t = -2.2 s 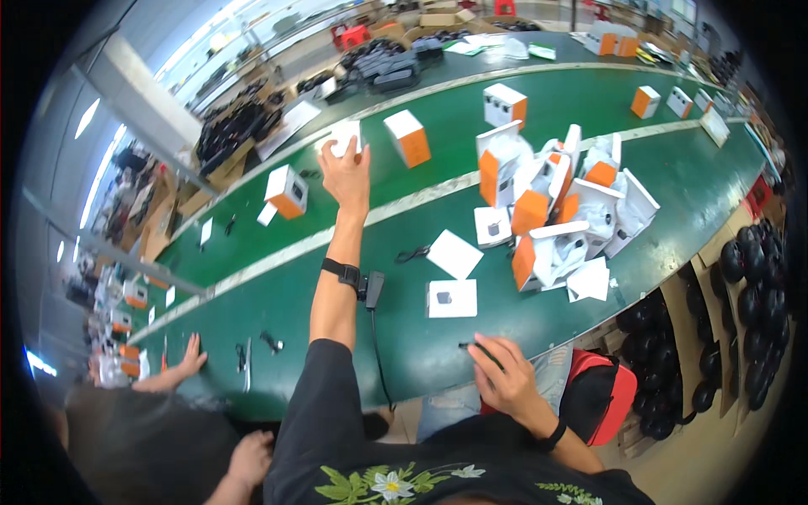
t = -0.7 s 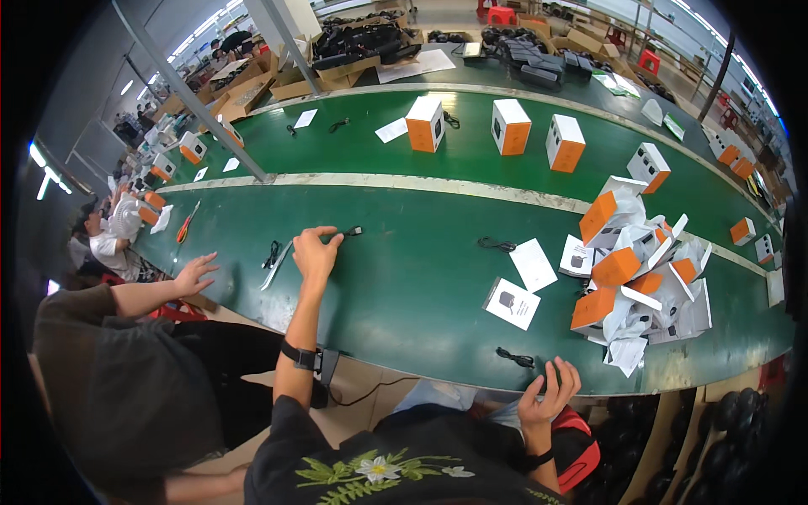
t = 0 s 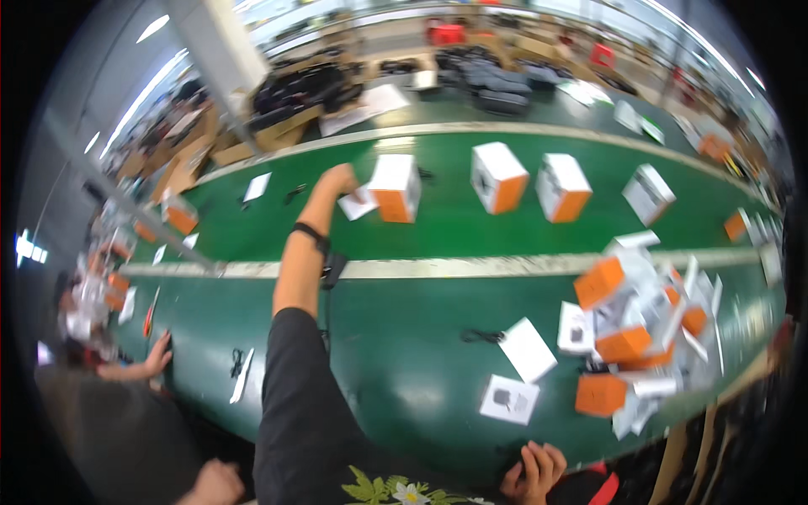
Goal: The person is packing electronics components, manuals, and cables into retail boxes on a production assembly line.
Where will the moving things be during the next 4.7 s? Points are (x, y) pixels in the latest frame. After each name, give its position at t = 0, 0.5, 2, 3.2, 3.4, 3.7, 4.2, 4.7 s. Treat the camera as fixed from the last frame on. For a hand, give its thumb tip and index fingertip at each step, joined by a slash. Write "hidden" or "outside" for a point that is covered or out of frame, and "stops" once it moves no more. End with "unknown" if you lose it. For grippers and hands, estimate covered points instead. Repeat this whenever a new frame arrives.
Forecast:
white and orange retail box: (619, 394) (619, 394) (619, 394) (619, 394) (619, 394) (619, 394) (630, 390) (608, 366)
coiled black cable: hidden hidden (506, 443) (534, 379) stops
coiled black cable: (294, 193) (294, 193) (339, 192) (322, 332) stops
white manual booklet: (357, 203) hidden (293, 333) stops
white manual with product picture: (509, 399) (509, 399) (509, 399) (511, 392) (513, 390) (496, 389) (633, 477) (651, 468)
left hand: (363, 200)/(349, 190) (449, 176)/(463, 160) (343, 202)/(329, 178) (488, 391)/(492, 365) (491, 401)/(497, 372) (474, 393)/(477, 370) (601, 438)/(633, 422) (585, 395)/(605, 371)
right hand: (517, 463)/(532, 445) (520, 472)/(522, 466) (509, 457)/(512, 450) (562, 474)/(574, 464) (557, 458)/(572, 442) (545, 456)/(564, 434) (644, 487)/(655, 484) (664, 478)/(676, 468)

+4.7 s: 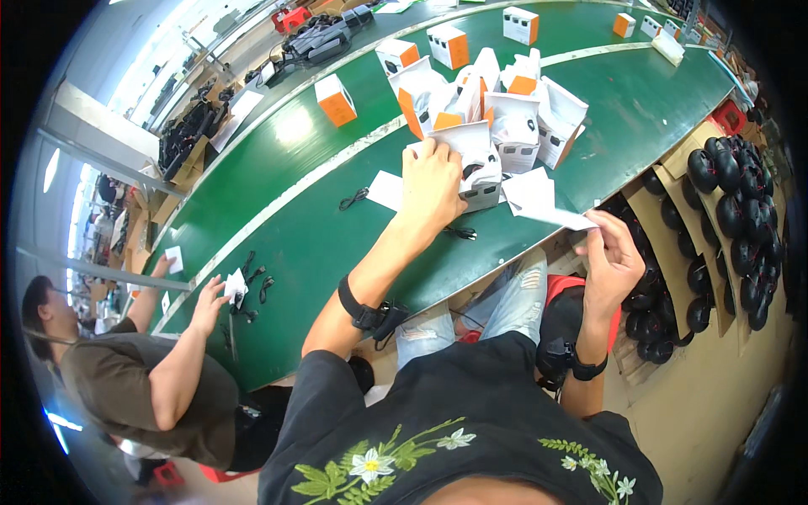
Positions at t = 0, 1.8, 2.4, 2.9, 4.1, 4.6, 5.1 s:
white and orange retail box: (470, 170) (384, 219) stops
coiled black cable: (461, 232) (461, 232) (461, 232) (461, 232) (388, 210) (389, 202) hidden
white manual with product picture: (555, 217) (376, 212) hidden hidden hidden hidden hidden
left hand: (457, 200)/(454, 170) (385, 251)/(386, 233) (339, 196)/(331, 186) (353, 190)/(343, 171) (373, 256)/(369, 241) (384, 216)/(358, 186) (389, 248)/(389, 221)
right hand: (593, 225)/(596, 208) (401, 205)/(401, 202) (394, 217)/(394, 211) (473, 221)/(468, 203) (394, 214)/(395, 205) (409, 224)/(398, 193) (423, 243)/(421, 228)

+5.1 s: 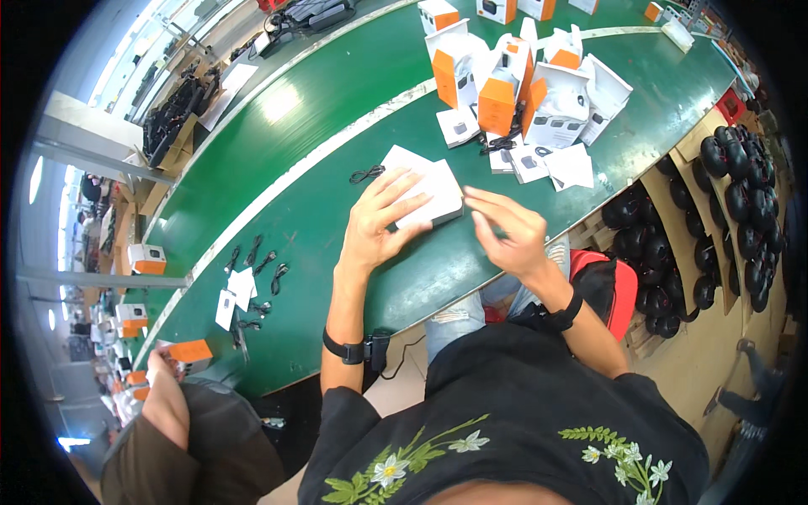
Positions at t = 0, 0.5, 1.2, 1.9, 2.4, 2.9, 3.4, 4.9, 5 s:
white and orange retail box: (427, 196) (426, 185) (387, 32) (348, 76) stops
white and orange retail box: (457, 66) (457, 66) (457, 66) (453, 65) (361, 253) (345, 265) (345, 265) (345, 265) (351, 253)
white manual booklet: (404, 160) (404, 160) (404, 160) (404, 160) (386, 151) (449, 152) (412, 159) (432, 186) (399, 209)
left hand: (430, 224)/(433, 194) (428, 224)/(431, 197) (365, 67)/(357, 51) (462, 90)/(428, 49) (382, 284)/(340, 249) (360, 302)/(288, 280) (345, 328)/(290, 318) (406, 269)/(383, 241) (381, 273)/(349, 235)
right hand: (473, 219)/(473, 202) (466, 205)/(455, 192) (499, 210)/(514, 164) (509, 200)/(508, 170) (390, 147)/(384, 126) (462, 150)/(451, 129) (437, 163)/(428, 146) (466, 187)/(452, 176) (430, 207)/(405, 200)

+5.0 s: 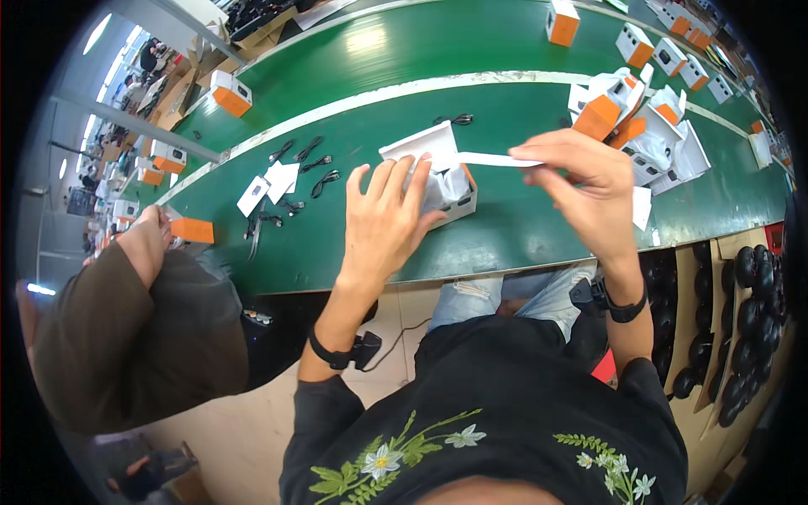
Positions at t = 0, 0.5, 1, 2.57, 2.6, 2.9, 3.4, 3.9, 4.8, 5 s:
white and orange retail box: (437, 177) (429, 186) (421, 185) (430, 183) (430, 183) (430, 183) (423, 187) (427, 186) (440, 193) (436, 189)
coiled black cable: (456, 120) (456, 120) (456, 120) (456, 120) (446, 121) (493, 113) (425, 177) hidden hidden hidden
white manual booklet: (495, 159) (441, 162) (409, 174) hidden hidden hidden hidden hidden hidden hidden
left hand: (441, 215)/(431, 165) (429, 219)/(434, 192) (426, 222)/(431, 206) (422, 217)/(429, 207) (423, 215)/(431, 206) (422, 179)/(409, 150) (411, 209)/(403, 180) (418, 203)/(417, 185) (437, 219)/(439, 203) (431, 212)/(435, 197)
right hand: (533, 167)/(520, 149) (480, 162)/(467, 150) (448, 179)/(448, 171) (463, 114)/(460, 105) (461, 121)/(459, 113) (500, 118)/(500, 105) (449, 189)/(450, 175) (450, 206)/(442, 186) (471, 210)/(469, 198) (465, 202)/(462, 190)

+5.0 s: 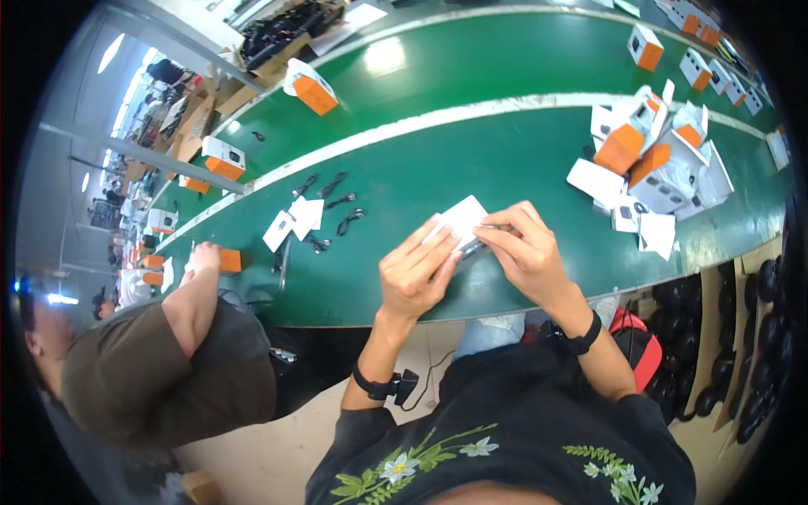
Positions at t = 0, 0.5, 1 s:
white and orange retail box: (460, 230) (458, 229) (525, 21)
left hand: (455, 251)/(458, 236) (462, 266)/(464, 241) (539, 33)/(527, 16)
right hand: (488, 241)/(485, 230) (493, 251)/(477, 233) (556, 256)/(575, 213)

